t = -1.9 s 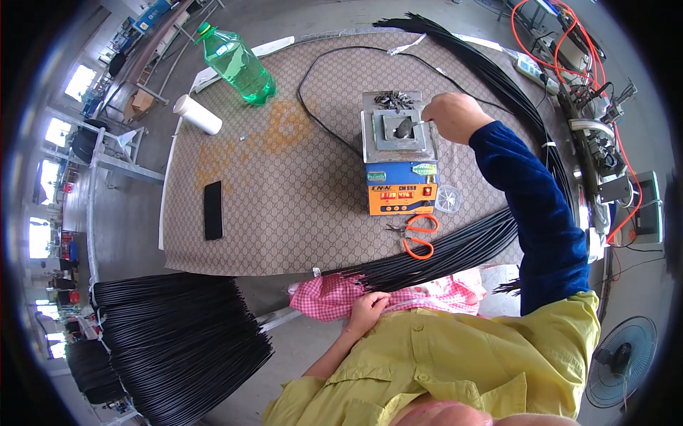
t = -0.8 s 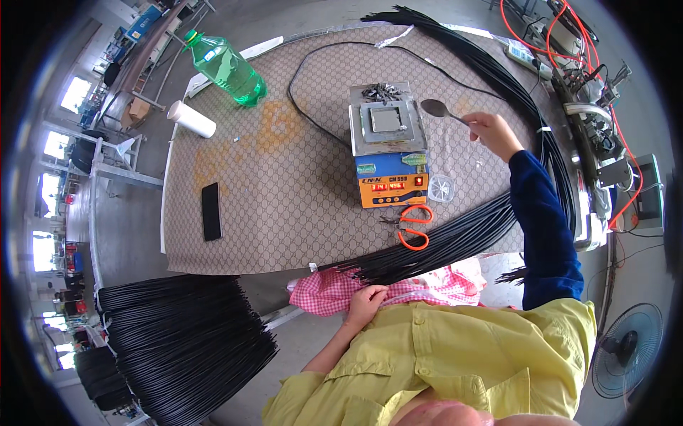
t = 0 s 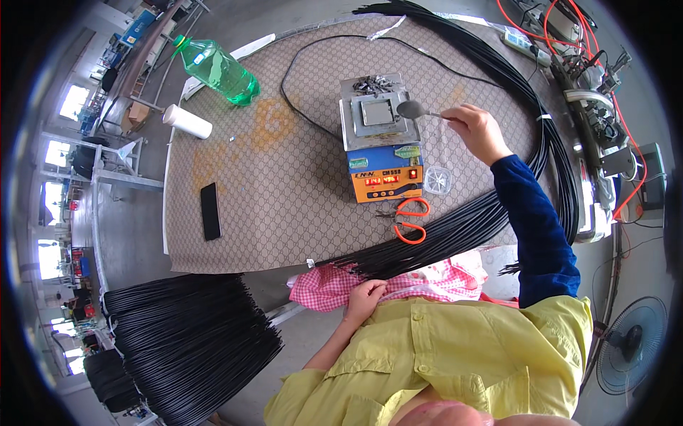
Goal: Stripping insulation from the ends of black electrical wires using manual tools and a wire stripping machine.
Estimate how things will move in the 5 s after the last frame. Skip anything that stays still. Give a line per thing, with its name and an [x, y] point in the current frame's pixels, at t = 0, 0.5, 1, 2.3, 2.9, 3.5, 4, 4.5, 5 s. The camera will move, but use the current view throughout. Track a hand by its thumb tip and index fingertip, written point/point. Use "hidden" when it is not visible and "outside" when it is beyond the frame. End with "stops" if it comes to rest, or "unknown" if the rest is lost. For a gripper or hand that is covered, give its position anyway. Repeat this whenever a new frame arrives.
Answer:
metal spoon: [428, 113] [460, 128] [464, 133] stops
single black cable: hidden hidden hidden [445, 263] [442, 269] [427, 250] [426, 256] stops
left hand: [383, 288]/[385, 284] [383, 293]/[384, 287] [384, 285]/[379, 276] [416, 248]/[414, 237] [410, 278]/[408, 274] [407, 260]/[406, 250] [420, 257]/[421, 249] [417, 258]/[418, 251] [415, 257]/[418, 252]
right hand: [453, 122]/[447, 114] [477, 131]/[476, 123] [448, 279]/[448, 272] [441, 263]/[437, 266] [456, 281]/[461, 283] [433, 260]/[436, 256] [429, 265]/[424, 264] stops

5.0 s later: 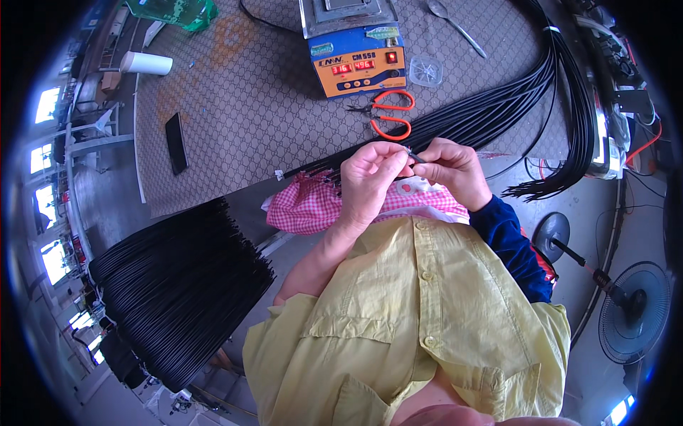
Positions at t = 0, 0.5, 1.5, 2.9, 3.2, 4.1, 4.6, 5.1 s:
single black cable: [417, 159] [417, 154] [456, 77] [448, 71] [437, 74] [411, 4] outside outside
left hand: [400, 156]/[404, 150] [403, 155]/[404, 151] [398, 165]/[395, 163] [402, 181]/[400, 178] [404, 183]/[401, 180] [390, 171]/[389, 167] stops
right hand: [418, 170]/[416, 163] [416, 164]/[412, 157] [463, 84]/[464, 78] [456, 71]/[454, 69] [448, 82]/[445, 81] [422, 2]/[424, 0] outside outside

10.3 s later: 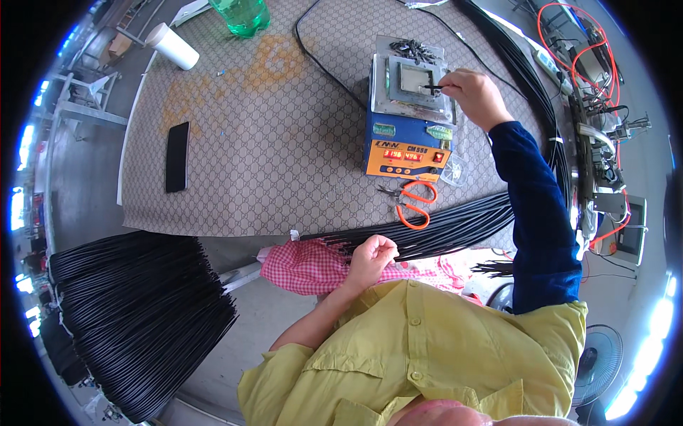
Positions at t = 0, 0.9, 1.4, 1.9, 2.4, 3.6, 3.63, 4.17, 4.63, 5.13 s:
single black cable: [437, 87] [482, 132] [449, 91] [435, 91] [434, 91] [487, 135] [487, 135] [473, 165] [444, 174] [439, 186]
right hand: [447, 88]/[445, 83] [468, 109]/[461, 103] [456, 97]/[453, 90] [445, 93]/[441, 87] [443, 91]/[439, 86] [479, 105]/[467, 100] [479, 105]/[466, 100] [465, 135]/[460, 136] [452, 183]/[450, 183] [445, 197]/[444, 191]

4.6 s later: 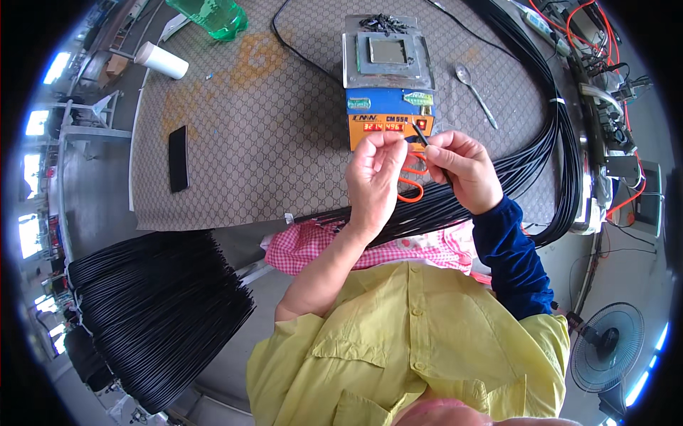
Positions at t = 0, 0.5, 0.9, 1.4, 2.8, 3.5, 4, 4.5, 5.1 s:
orange-handled scissors: [409, 177] [409, 177] [409, 177] [409, 177] [409, 177] [401, 176] [419, 204] [416, 206] [414, 207]
single black cable: [424, 140] [419, 153] [419, 151] [415, 153] [413, 165] [385, 216] [391, 220] stops
left hand: [400, 143]/[399, 136] [399, 145]/[399, 140] [400, 151]/[399, 144] [394, 146]/[400, 144] [401, 157]/[406, 152] [368, 188]/[377, 182] [378, 188]/[384, 182] stops
right hand: [433, 148]/[432, 149] [428, 163]/[427, 158] [429, 157]/[425, 158] [425, 160]/[424, 164] [423, 166]/[418, 169] [408, 178]/[396, 159] [410, 215]/[402, 212] [405, 218]/[403, 218] [402, 218]/[404, 218]

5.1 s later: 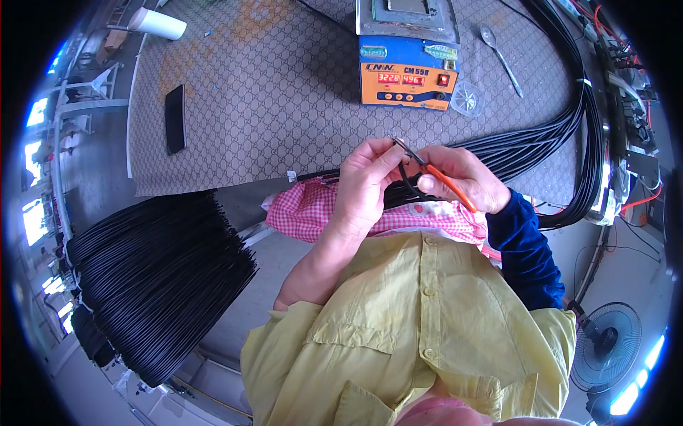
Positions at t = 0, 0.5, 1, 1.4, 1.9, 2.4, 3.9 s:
orange-handled scissors: [431, 169] [433, 169] [432, 168] [432, 168] [432, 167] [441, 153] [417, 123]
single black cable: [407, 182] [406, 182] [406, 181] [406, 179] [406, 178] [408, 169] [412, 149]
left hand: [394, 146]/[396, 144] [393, 147]/[396, 145] [391, 148]/[397, 143] [391, 147]/[395, 141] [391, 147]/[395, 141] [397, 149]/[397, 145] [381, 130]/[405, 140]
right hand: [420, 181]/[421, 181] [420, 181]/[419, 182] [420, 179]/[421, 184] [420, 179]/[421, 184] [421, 177]/[423, 184] [452, 134]/[429, 156] [423, 156]/[421, 166]

